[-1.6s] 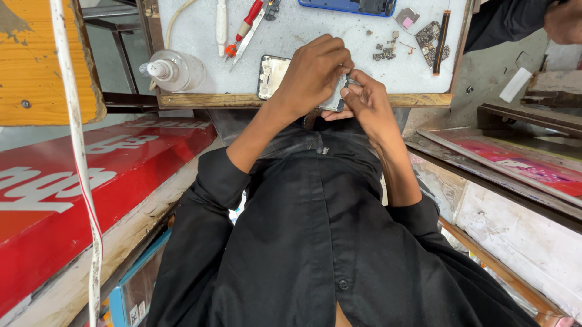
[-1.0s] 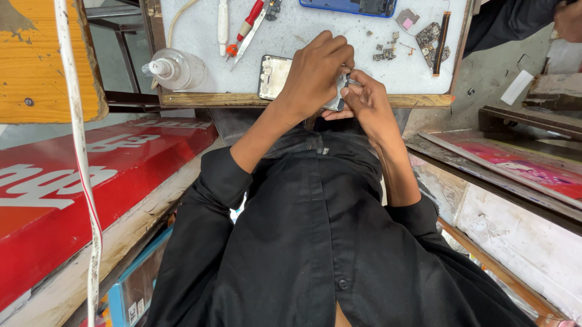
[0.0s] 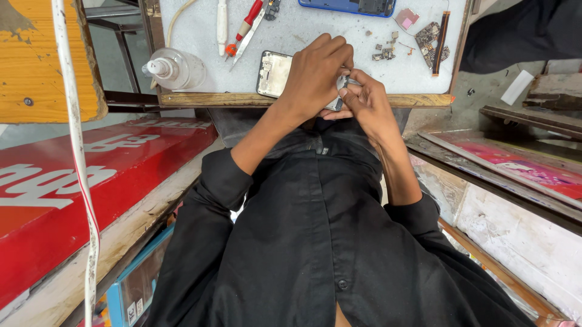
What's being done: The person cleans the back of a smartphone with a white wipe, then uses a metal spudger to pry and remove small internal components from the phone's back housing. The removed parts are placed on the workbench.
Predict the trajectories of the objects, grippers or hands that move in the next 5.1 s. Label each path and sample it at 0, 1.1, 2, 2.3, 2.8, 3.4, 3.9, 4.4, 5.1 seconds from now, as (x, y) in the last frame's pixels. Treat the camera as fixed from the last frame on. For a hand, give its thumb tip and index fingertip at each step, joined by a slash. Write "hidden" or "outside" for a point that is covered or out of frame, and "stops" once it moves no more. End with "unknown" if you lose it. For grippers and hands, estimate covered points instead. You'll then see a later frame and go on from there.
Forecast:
small thin metal prying blade: (343, 76) (310, 74) (308, 71) (310, 72) (309, 70) stops
left hand: (343, 71)/(344, 68) (327, 63)/(324, 60) (325, 62)/(321, 59) (325, 61)/(322, 59) (324, 60)/(321, 58) (323, 58)/(320, 57) stops
right hand: (342, 90)/(333, 73) (345, 75)/(351, 64) (350, 61)/(350, 59) (342, 59)/(347, 69) (363, 62)/(361, 47) (343, 61)/(340, 56) (366, 52)/(366, 61) (340, 61)/(344, 57) (350, 77)/(337, 56)

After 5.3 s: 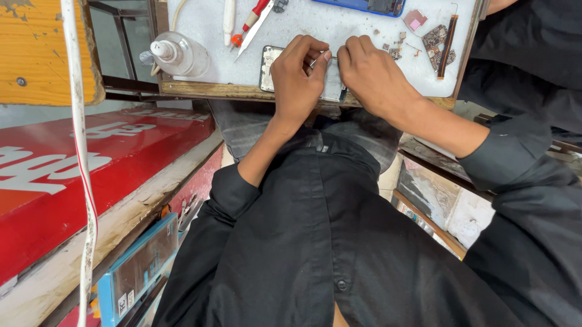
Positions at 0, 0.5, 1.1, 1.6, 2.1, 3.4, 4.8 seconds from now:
small thin metal prying blade: (316, 61) (314, 61) (310, 61) (311, 60) (320, 46) (347, 76) (346, 77)
left hand: (328, 52)/(324, 51) (327, 52)/(323, 50) (325, 51)/(321, 49) (324, 52)/(320, 50) (323, 49)/(322, 37) (342, 75)/(350, 68) (336, 75)/(342, 72)
right hand: (362, 76)/(353, 59) (362, 72)/(354, 56) (347, 66)/(352, 61) (373, 53)/(373, 57) (405, 40)/(396, 55) (330, 113)/(331, 104) (337, 108)/(331, 103)

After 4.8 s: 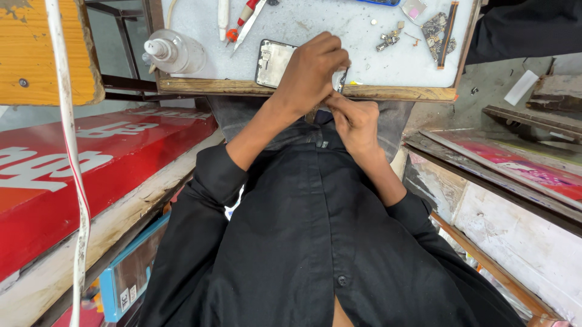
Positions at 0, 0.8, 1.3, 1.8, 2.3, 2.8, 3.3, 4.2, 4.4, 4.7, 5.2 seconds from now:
left hand: (332, 69)/(339, 65) (333, 71)/(340, 66) (333, 71)/(341, 67) (342, 61)/(343, 61) (340, 66)/(341, 63) (335, 66)/(339, 63) (336, 67)/(341, 62) (342, 65)/(343, 61) (341, 63)/(342, 62) (339, 59)/(343, 59) (342, 66)/(341, 63)

